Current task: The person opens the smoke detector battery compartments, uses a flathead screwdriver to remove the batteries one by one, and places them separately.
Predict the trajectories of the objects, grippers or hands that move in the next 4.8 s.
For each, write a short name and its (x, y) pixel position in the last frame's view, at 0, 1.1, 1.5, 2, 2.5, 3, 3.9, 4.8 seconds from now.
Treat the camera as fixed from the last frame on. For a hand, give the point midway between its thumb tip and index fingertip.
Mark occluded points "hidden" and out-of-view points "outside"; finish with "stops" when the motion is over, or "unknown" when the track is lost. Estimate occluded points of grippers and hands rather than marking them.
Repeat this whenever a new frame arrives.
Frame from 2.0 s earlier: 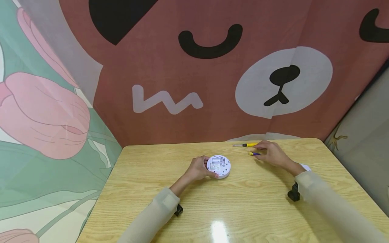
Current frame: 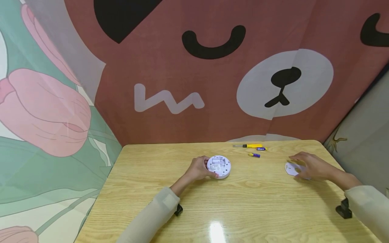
white detector back plate: (297, 169) (296, 170) (296, 169) (289, 168) (279, 167) (269, 167) (248, 162) (229, 161)
right hand: (293, 169) (297, 172) (297, 172) (290, 170) (280, 170) (271, 170) (250, 165) (231, 164)

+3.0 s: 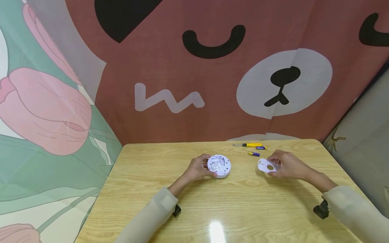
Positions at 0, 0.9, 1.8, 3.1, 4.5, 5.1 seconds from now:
white detector back plate: (269, 166) (248, 161) (229, 160) (219, 163) stops
right hand: (270, 169) (249, 164) (231, 162) (221, 165) (229, 163) (228, 165)

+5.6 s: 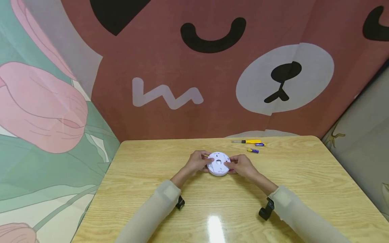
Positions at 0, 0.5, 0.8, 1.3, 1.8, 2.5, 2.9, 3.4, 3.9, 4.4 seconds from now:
round white smoke detector: (219, 164) (218, 164) (218, 164) (219, 164) (218, 164) (218, 162) (221, 158) stops
right hand: (227, 164) (226, 164) (226, 165) (226, 166) (226, 166) (227, 157) (226, 152) (225, 155) (224, 155) (222, 158)

